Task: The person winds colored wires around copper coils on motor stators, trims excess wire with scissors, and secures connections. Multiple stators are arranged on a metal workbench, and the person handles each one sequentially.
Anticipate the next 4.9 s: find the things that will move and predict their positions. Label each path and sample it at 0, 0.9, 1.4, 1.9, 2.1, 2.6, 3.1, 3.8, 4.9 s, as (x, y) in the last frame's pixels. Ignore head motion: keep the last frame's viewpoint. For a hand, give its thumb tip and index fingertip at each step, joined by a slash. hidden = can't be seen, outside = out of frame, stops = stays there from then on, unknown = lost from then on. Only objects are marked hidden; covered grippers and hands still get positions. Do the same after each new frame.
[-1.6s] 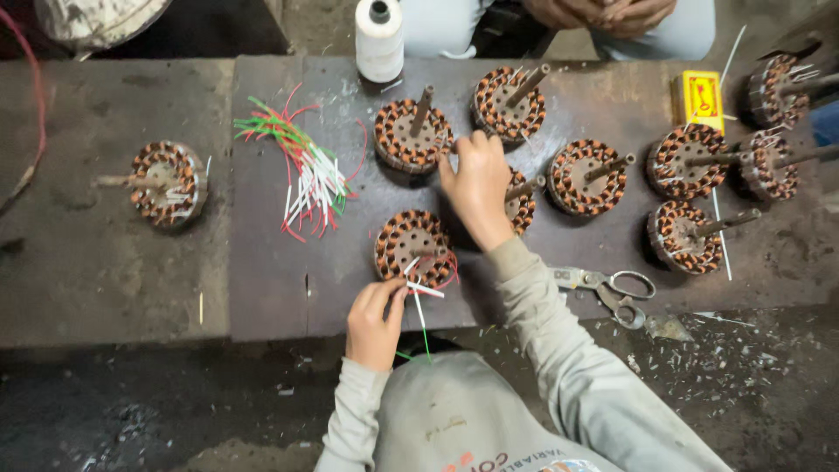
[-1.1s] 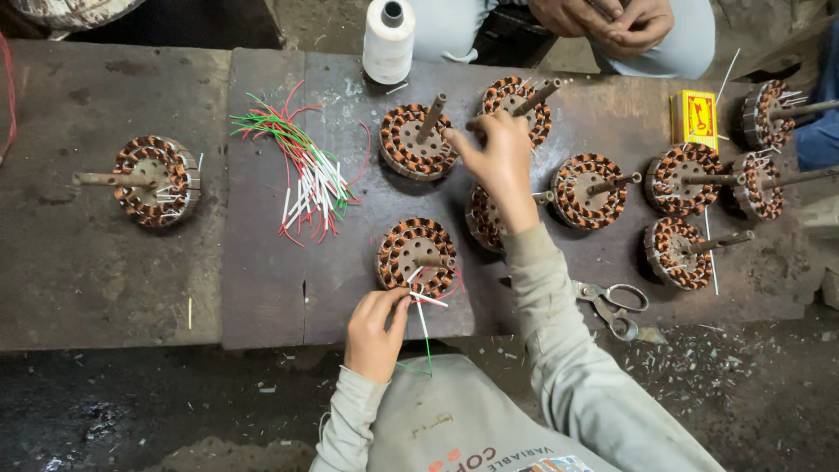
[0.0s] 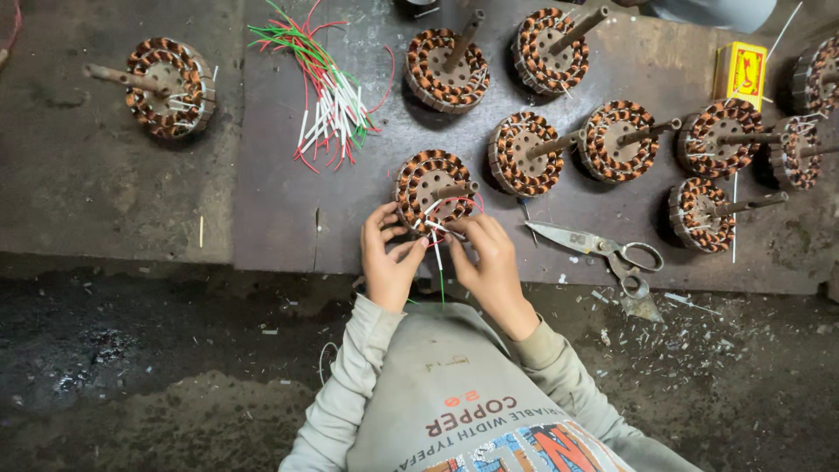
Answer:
red lead wire with white sleeve: (475, 199) (477, 207) (479, 212) (466, 244) (461, 229) (448, 228) (465, 200) (465, 206) (484, 220)
left hand: (425, 243)/(392, 206) (425, 241)/(423, 222) (433, 251)/(435, 224) (439, 261)/(439, 245) (436, 266)/(431, 253) (436, 264)/(430, 252) (436, 264)/(431, 253) (437, 262)/(430, 251) (433, 255)/(427, 243)
right hand: (451, 239)/(451, 228) (458, 243)/(444, 222) (454, 242)/(455, 229) (479, 227)/(482, 214) (473, 220)/(474, 203) (468, 223)/(463, 202) (476, 187)/(472, 174) (470, 212)/(487, 202) (487, 176)/(499, 185)

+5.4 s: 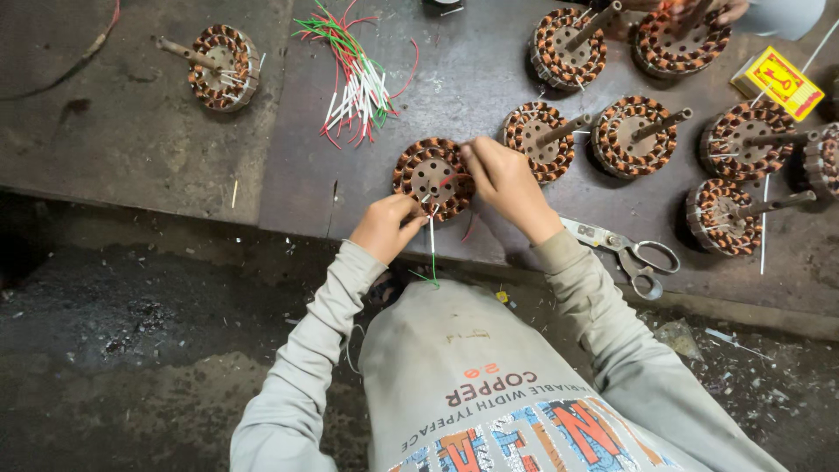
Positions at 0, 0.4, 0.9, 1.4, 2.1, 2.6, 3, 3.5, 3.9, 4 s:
green lead wire with white sleeve: (434, 257) (407, 248) (418, 225) hidden hidden (421, 251) (431, 215) stops
right hand: (465, 151)/(474, 155) (478, 150)/(493, 162) (483, 149)/(497, 161) (481, 152)/(489, 156) (478, 154)/(480, 150) (468, 152)/(470, 147) (464, 145)/(472, 150) (478, 127)/(482, 145) stops

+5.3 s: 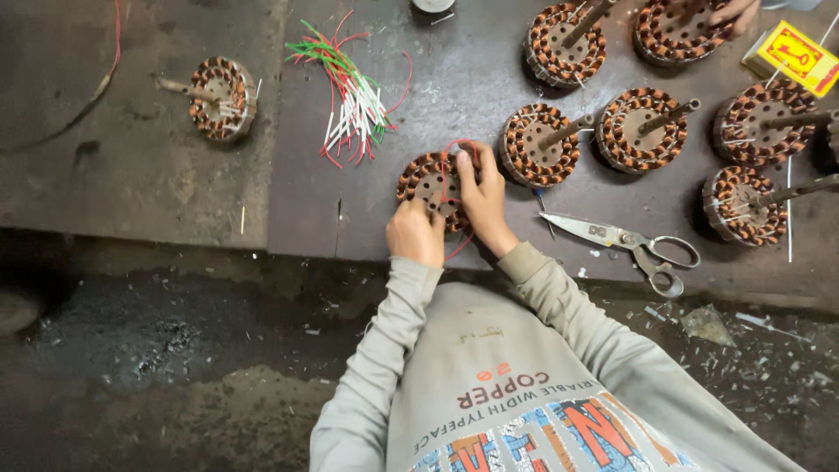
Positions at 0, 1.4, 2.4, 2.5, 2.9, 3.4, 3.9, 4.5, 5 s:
copper-wound stator with red and green leads: (437, 191) (435, 194) (414, 180) stops
red lead wire with white sleeve: (447, 170) (459, 209) (444, 202) stops
green lead wire with white sleeve: hidden (424, 237) (409, 264) (404, 263) (403, 255) (382, 260) (410, 229) (370, 192) (371, 179)
left hand: (437, 212)/(427, 212) (423, 220)/(409, 202) (406, 266)/(387, 233) (403, 264)/(393, 238) (398, 259)/(402, 255) (381, 273)/(373, 261) (408, 263)/(422, 244) (355, 182)/(358, 169) (350, 160)/(360, 147)
right hand: (462, 155)/(461, 147) (461, 159)/(460, 147) (463, 261)/(490, 239) (454, 271)/(476, 252) (468, 309)/(480, 314) (519, 340)/(509, 346) (476, 298)/(471, 270) (375, 212)/(381, 198) (374, 200)/(381, 190)

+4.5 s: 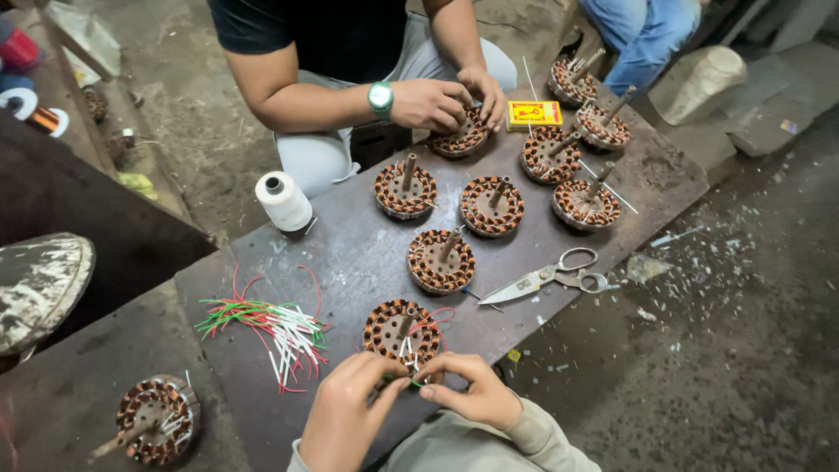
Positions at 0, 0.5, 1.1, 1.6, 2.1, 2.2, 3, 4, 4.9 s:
copper-wound stator with red and green leads: (400, 336) (400, 336) (400, 336) (400, 336) (405, 346) (410, 349) (427, 372) stops
green lead wire with white sleeve: (416, 382) (417, 373) (421, 365) (432, 397) (450, 413) (452, 419) (463, 454) (459, 455) (466, 455)
left hand: (405, 385)/(400, 374) (397, 373)/(400, 358) (401, 360)/(407, 348) (406, 374)/(407, 343) (407, 396)/(408, 366) (410, 397)/(409, 366) (430, 412)/(426, 380) (429, 411)/(424, 381) (434, 390)/(438, 379)
right hand: (426, 393)/(420, 378) (426, 385)/(423, 373) (432, 379)/(432, 368) (446, 367)/(446, 360) (463, 362)/(465, 354) (462, 366)/(464, 360) (470, 400)/(475, 392) (460, 402)/(462, 403) (452, 397)/(465, 390)

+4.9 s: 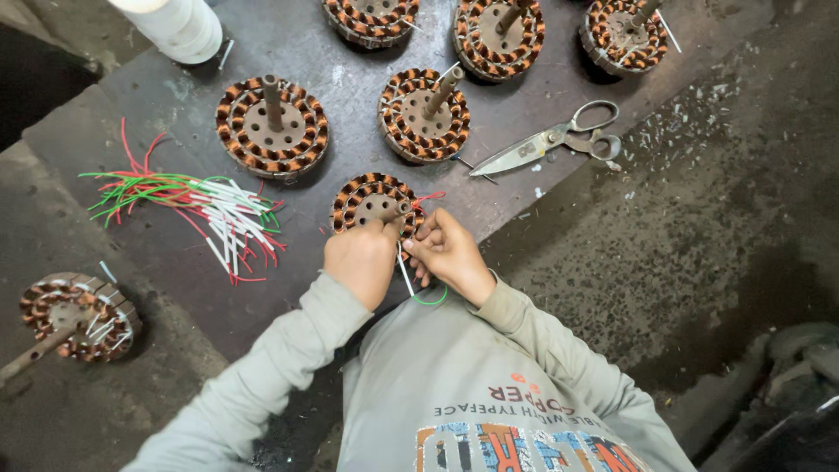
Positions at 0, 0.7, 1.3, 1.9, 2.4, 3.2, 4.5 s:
copper-wound stator with red and green leads: (376, 218) (385, 222) (388, 228) (396, 241) (410, 217) (441, 208) (433, 202)
green lead wire with white sleeve: (423, 302) (424, 299) (420, 303) (420, 294) (435, 199) (454, 189) (447, 179)
left hand: (390, 243)/(393, 231) (399, 240)/(391, 238) (388, 245)/(390, 231) (397, 251)/(402, 229) (439, 264)/(426, 248) (432, 255)/(423, 255) (408, 241)/(398, 248)
right hand: (407, 246)/(421, 238) (414, 248)/(420, 236) (428, 251)/(430, 238) (412, 235)/(405, 215) (447, 176)/(443, 179) (470, 159)/(469, 156) (473, 159)/(472, 156)

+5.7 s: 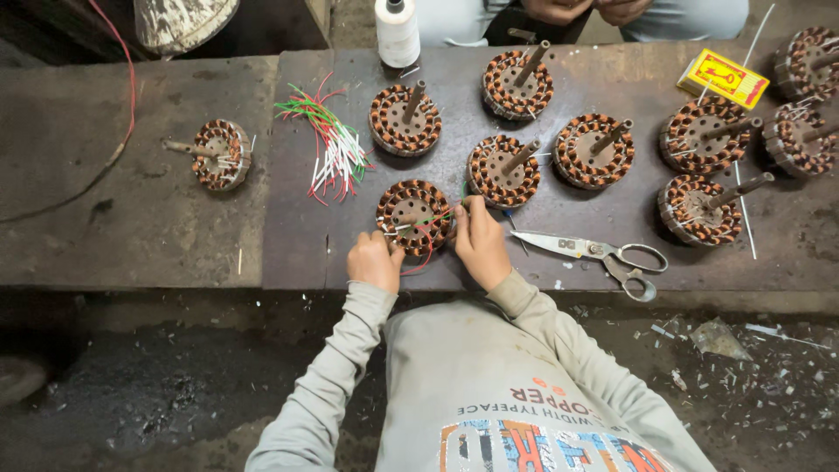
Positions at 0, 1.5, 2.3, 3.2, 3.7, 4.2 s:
copper-wound stator with red and green leads: (414, 216) (401, 228) (399, 221) (399, 222) (399, 216) (410, 211)
left hand: (397, 247)/(384, 246) (381, 260)/(380, 250) (395, 240)/(386, 234) (393, 239)/(385, 232) (380, 232)/(376, 226) (382, 221)/(376, 210)
right hand: (458, 209)/(465, 210) (451, 186)/(456, 190) (418, 216)/(428, 183) (426, 223)/(434, 182) (430, 216)/(441, 180) (434, 212)/(443, 181)

